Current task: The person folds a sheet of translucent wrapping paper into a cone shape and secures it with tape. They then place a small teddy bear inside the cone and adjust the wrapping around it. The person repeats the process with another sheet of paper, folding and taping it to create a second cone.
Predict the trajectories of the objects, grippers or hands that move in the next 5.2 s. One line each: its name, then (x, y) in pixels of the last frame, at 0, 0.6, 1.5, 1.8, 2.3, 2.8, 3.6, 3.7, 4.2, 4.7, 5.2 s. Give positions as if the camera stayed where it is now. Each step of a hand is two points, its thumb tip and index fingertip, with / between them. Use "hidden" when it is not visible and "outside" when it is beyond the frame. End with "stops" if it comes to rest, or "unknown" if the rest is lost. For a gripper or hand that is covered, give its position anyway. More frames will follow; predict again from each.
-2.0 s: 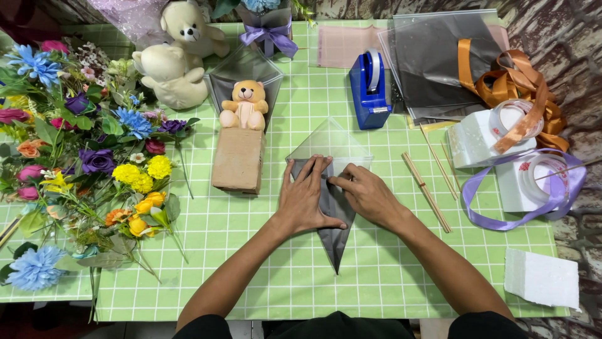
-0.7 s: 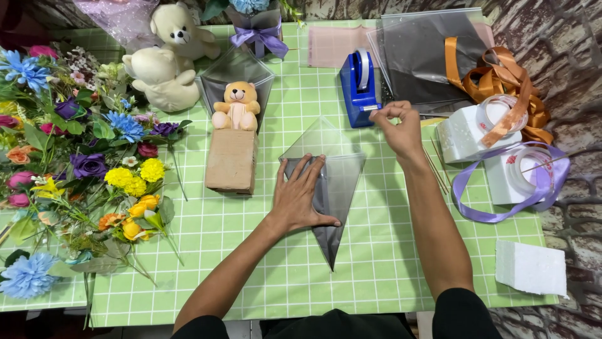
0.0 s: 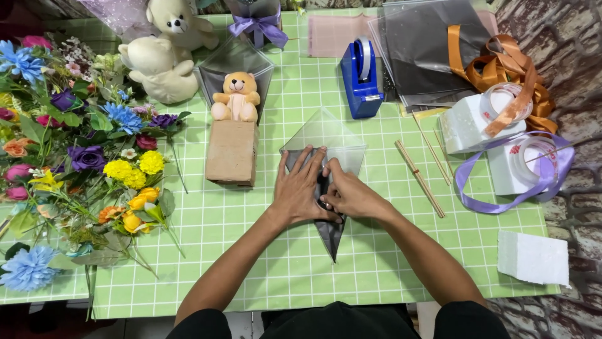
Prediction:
translucent gray wrapping paper cone: (327, 171) (327, 172) (326, 174) (326, 175) (319, 145) (314, 129) (327, 119) (332, 121) (209, 103) (199, 107) (226, 112)
tan teddy bear on brown box with paper backing: (234, 119) (234, 119) (234, 119) (234, 119) (234, 119) (234, 119) (234, 119) (234, 119) (238, 123) (242, 127) (268, 136)
left hand: (339, 219)/(326, 150) (340, 218)/(326, 150) (322, 189)/(309, 149) (313, 184)/(293, 153) (310, 166)/(303, 158) (302, 147)/(292, 131) (307, 151)/(313, 143) (314, 153)/(319, 149) (223, 133)/(214, 129) (200, 122)/(199, 124) (229, 132)/(229, 130)
right hand: (324, 199)/(324, 179) (324, 200)/(332, 183) (339, 214)/(339, 189) (364, 180)/(371, 175) (352, 192)/(347, 183) (345, 198)/(323, 197) (356, 174)/(357, 153) (343, 168)/(347, 163) (290, 139)/(287, 129) (243, 122)/(264, 105) (254, 136)/(269, 109)

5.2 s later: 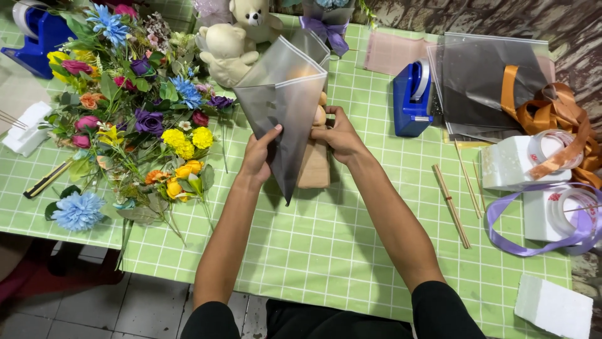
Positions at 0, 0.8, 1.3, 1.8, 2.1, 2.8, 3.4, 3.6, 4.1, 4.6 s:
translucent gray wrapping paper cone: (283, 107) (266, 113) (326, 103) (387, 118) (379, 116) (412, 105) (510, 79) (532, 55) (434, 71) (419, 64)
tan teddy bear on brown box with paper backing: (317, 137) (350, 154) (348, 181) (333, 157) (328, 159) (348, 157) (342, 154) (343, 140) (352, 148) (356, 147)
left hand: (281, 126)/(281, 124) (269, 127)/(270, 123) (326, 130)/(325, 132) (322, 146)/(292, 133) (329, 146)/(320, 139) (354, 175)/(332, 124) (349, 181)/(329, 130) (346, 168)/(326, 118) (353, 171)/(341, 128) (360, 169)/(346, 126)
right hand: (303, 134)/(320, 112) (348, 169)/(364, 134) (378, 148)/(369, 131) (378, 146)/(379, 143) (369, 147)/(369, 141) (412, 134)/(402, 122) (452, 122)/(452, 108) (451, 111)/(455, 92) (388, 136)/(388, 125) (400, 143)/(375, 118)

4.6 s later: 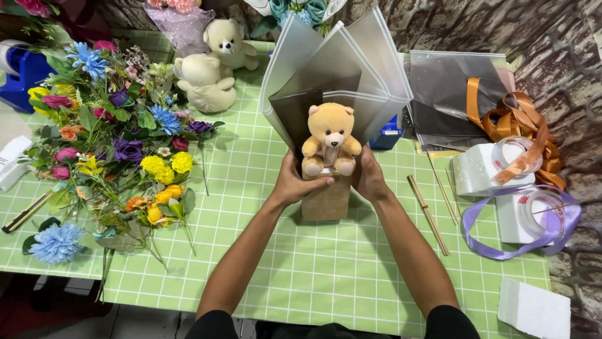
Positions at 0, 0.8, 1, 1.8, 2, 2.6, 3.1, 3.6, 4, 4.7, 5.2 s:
translucent gray wrapping paper cone: (378, 83) (374, 78) (371, 77) (381, 80) (378, 81) (378, 80) (371, 68) (365, 63) (369, 65) (367, 64) (363, 62)
left hand: (332, 184)/(316, 144) (298, 127)/(306, 115) (303, 128)/(307, 118) (308, 129)/(314, 119) (307, 128)/(314, 120) (304, 134)/(309, 122) (300, 128)/(318, 126) (298, 135)/(310, 139) (299, 129)/(316, 132) (297, 125)/(310, 124) (302, 129)/(309, 122)
right hand: (367, 157)/(344, 134) (321, 194)/(341, 138) (319, 197)/(338, 140) (321, 196)/(341, 145) (322, 195)/(336, 148) (319, 196)/(339, 141) (329, 189)/(335, 153) (332, 190)/(338, 154) (329, 192)/(334, 154) (317, 190)/(327, 152) (315, 192)/(323, 158)

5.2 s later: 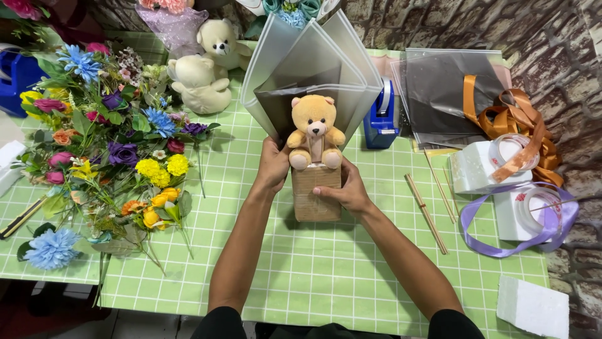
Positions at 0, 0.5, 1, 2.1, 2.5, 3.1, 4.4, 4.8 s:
translucent gray wrapping paper cone: (357, 62) (340, 75) (345, 69) (349, 66) (352, 70) (345, 70) (354, 73) (356, 74)
tan teddy bear on brown box with paper backing: (315, 157) (315, 160) (310, 163) (313, 164) (314, 168) stops
left hand: (297, 131)/(304, 124) (302, 133)/(302, 123) (286, 152)/(291, 141) (293, 146)/(296, 130) (289, 137)/(295, 120) stops
right hand: (311, 194)/(318, 160) (309, 200)/(317, 165) (308, 202)/(313, 169) (310, 199)/(323, 140) (312, 203)/(335, 141) stops

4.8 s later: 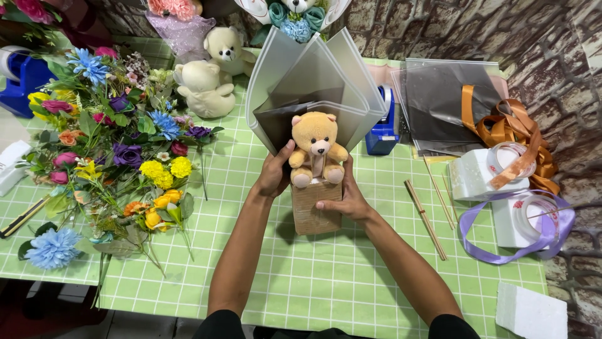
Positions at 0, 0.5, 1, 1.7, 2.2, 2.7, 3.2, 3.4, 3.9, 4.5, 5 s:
translucent gray wrapping paper cone: (358, 81) (356, 80) (359, 77) (365, 73) (371, 76) (371, 74) (372, 71) (372, 70) (368, 70) stops
tan teddy bear on brown box with paper backing: (316, 173) (317, 171) (320, 167) (323, 166) (323, 168) (324, 163) (326, 158) (325, 159) stops
left hand: (291, 140)/(301, 123) (291, 140)/(299, 122) (289, 139)/(302, 123) (297, 138)/(314, 126) (301, 141)/(311, 127) (293, 136)/(308, 127) (298, 136)/(313, 132) (299, 136)/(313, 133) (301, 137)/(313, 129) (303, 138)/(314, 130) (299, 135)/(310, 124)
right hand: (313, 209)/(335, 148) (314, 206)/(334, 148) (315, 203)/(342, 145) (318, 200)/(349, 143) (317, 202)/(344, 145) (317, 196)/(344, 143) (318, 193)/(346, 141) (318, 194)/(347, 140) (319, 196)/(345, 142) (318, 199)/(336, 143) (318, 198)/(338, 142)

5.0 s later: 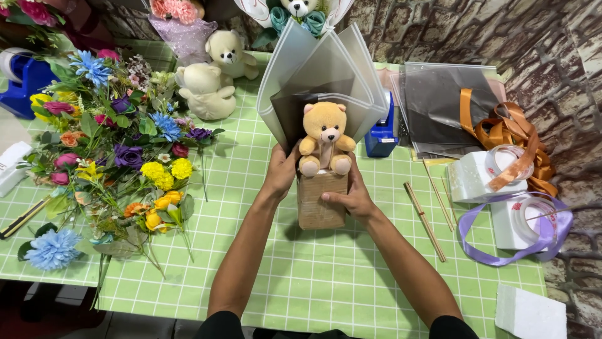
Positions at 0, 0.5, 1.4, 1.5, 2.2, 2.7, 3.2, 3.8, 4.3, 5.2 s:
translucent gray wrapping paper cone: (365, 75) (362, 67) (363, 69) (363, 69) (374, 72) (379, 77) (370, 74) (367, 73) (344, 78) (337, 80)
tan teddy bear on brown box with paper backing: (324, 165) (328, 159) (326, 158) (326, 158) (327, 159) (326, 159) (325, 158) (325, 158) (318, 172) (318, 180)
left hand: (300, 138)/(311, 126) (316, 145)/(304, 112) (319, 150)/(308, 115) (319, 150)/(306, 114) (319, 151)/(308, 118) (320, 151)/(309, 117) (320, 150)/(307, 115) (319, 148)/(308, 115) (260, 130)/(292, 117) unknown
right hand: (318, 200)/(339, 144) (322, 190)/(356, 133) (323, 190)/(358, 139) (324, 191)/(359, 140) (321, 195)/(341, 146) (320, 191)/(342, 147) (321, 190)/(353, 146) (321, 190)/(353, 148) (321, 209)/(340, 151) (326, 213)/(338, 144)

